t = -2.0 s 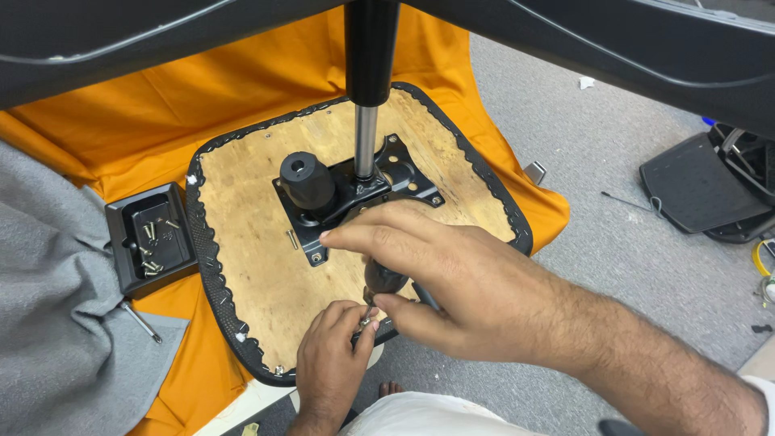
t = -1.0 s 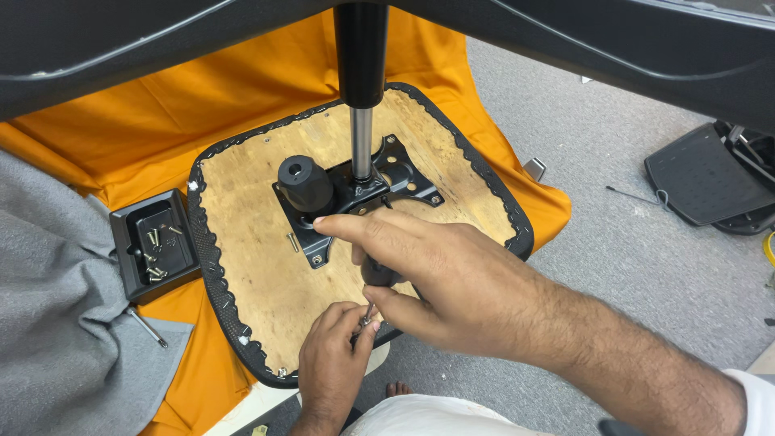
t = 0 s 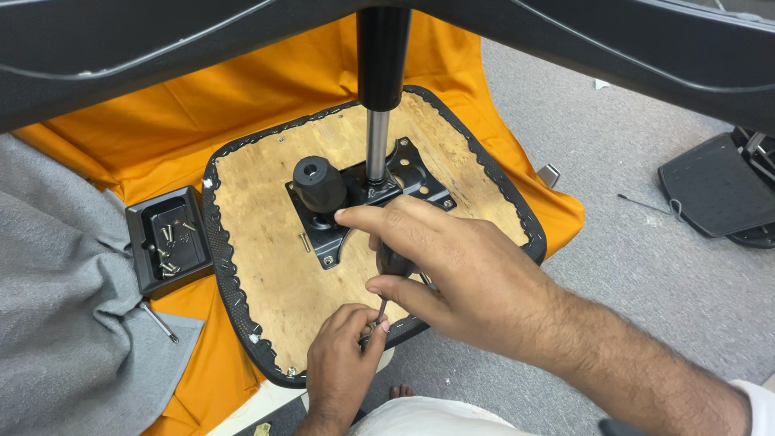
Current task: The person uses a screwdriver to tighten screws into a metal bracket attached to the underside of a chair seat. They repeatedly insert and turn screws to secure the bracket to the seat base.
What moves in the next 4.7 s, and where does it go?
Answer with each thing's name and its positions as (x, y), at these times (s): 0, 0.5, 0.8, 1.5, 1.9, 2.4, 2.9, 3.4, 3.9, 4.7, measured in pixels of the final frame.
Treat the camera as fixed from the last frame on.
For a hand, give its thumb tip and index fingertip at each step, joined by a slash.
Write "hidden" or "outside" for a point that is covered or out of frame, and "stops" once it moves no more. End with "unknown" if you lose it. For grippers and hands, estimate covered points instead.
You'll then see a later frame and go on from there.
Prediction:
right hand: (372, 291)/(346, 220) (373, 285)/(340, 217) (369, 293)/(319, 225) (366, 300)/(330, 218) (358, 297)/(329, 230) (364, 294)/(336, 231) (369, 289)/(326, 217) (377, 283)/(333, 203) (376, 287)/(336, 203) (364, 283)/(316, 209)

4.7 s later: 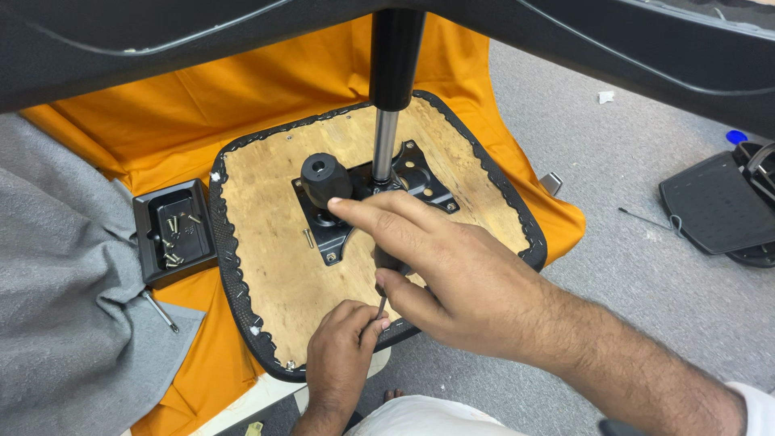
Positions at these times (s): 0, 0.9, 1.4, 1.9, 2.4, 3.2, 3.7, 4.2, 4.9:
right hand: (371, 277)/(326, 201) (365, 282)/(319, 186) (380, 277)/(345, 212) (382, 284)/(340, 207) (373, 281)/(346, 214) (392, 277)/(347, 205) (374, 289)/(332, 194) (372, 291)/(326, 202) (381, 292)/(345, 207)

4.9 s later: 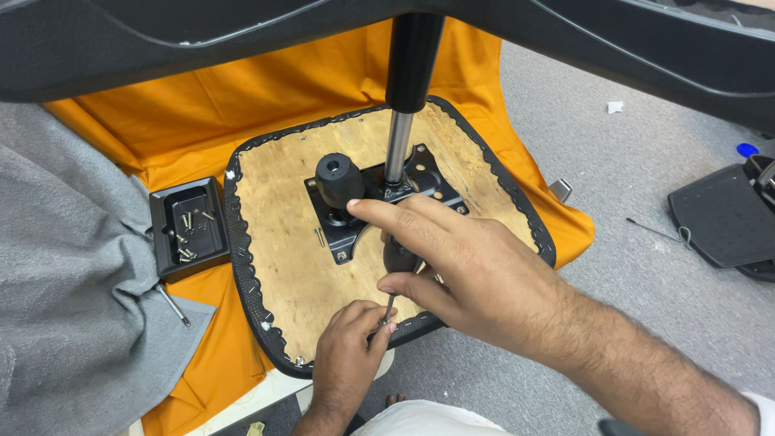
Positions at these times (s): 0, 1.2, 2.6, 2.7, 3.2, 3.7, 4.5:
right hand: (394, 291)/(360, 207) (403, 279)/(369, 199) (401, 284)/(375, 216) (392, 294)/(378, 231) (387, 286)/(353, 206) (384, 280)/(353, 206) (389, 286)/(362, 196)

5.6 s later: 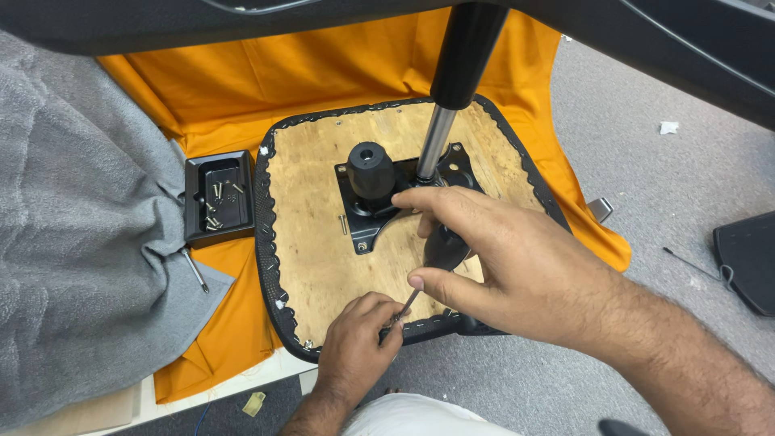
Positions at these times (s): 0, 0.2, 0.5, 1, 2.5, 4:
black-handled screwdriver: (440, 257) (440, 254) (448, 259) (450, 257) (450, 258) (445, 273)
right hand: (409, 278)/(397, 199) (423, 280)/(404, 202) (428, 289)/(401, 214) (434, 282)/(413, 211) (423, 275)/(412, 213) (441, 288)/(409, 213)

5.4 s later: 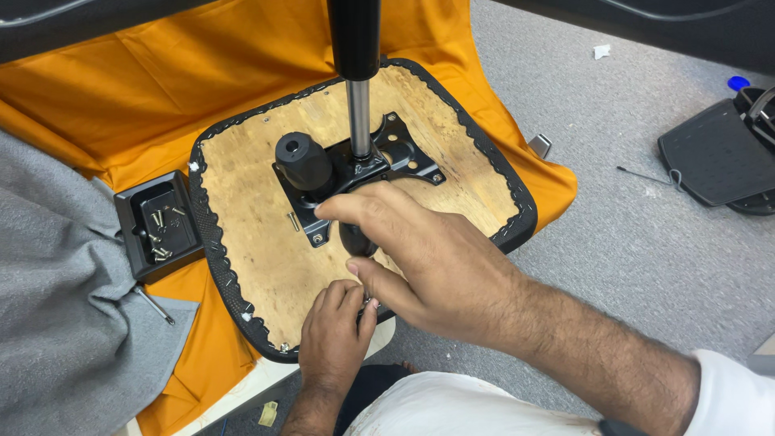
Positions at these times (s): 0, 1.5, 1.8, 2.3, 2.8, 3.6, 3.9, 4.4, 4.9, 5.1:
right hand: (356, 264)/(323, 210) (356, 258)/(312, 200) (363, 259)/(313, 196) (368, 271)/(318, 186) (355, 272)/(298, 205) (352, 271)/(323, 205) (349, 280)/(312, 193) (355, 274)/(319, 183) (355, 261)/(316, 201) (354, 259)/(323, 202)

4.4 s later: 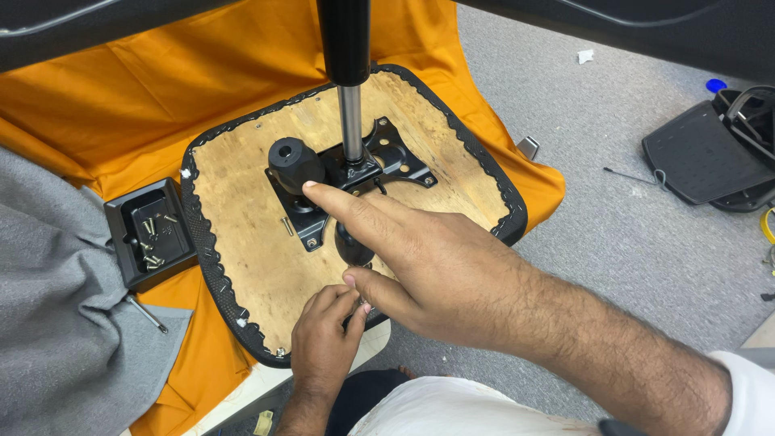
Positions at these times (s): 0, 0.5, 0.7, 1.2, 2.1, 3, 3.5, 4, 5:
right hand: (349, 277)/(312, 186) (348, 264)/(308, 204) (347, 261)/(315, 205) (351, 257)/(319, 195) (346, 271)/(311, 209) (365, 268)/(326, 204) (351, 272)/(320, 218) (345, 277)/(306, 202) (361, 276)/(318, 205)

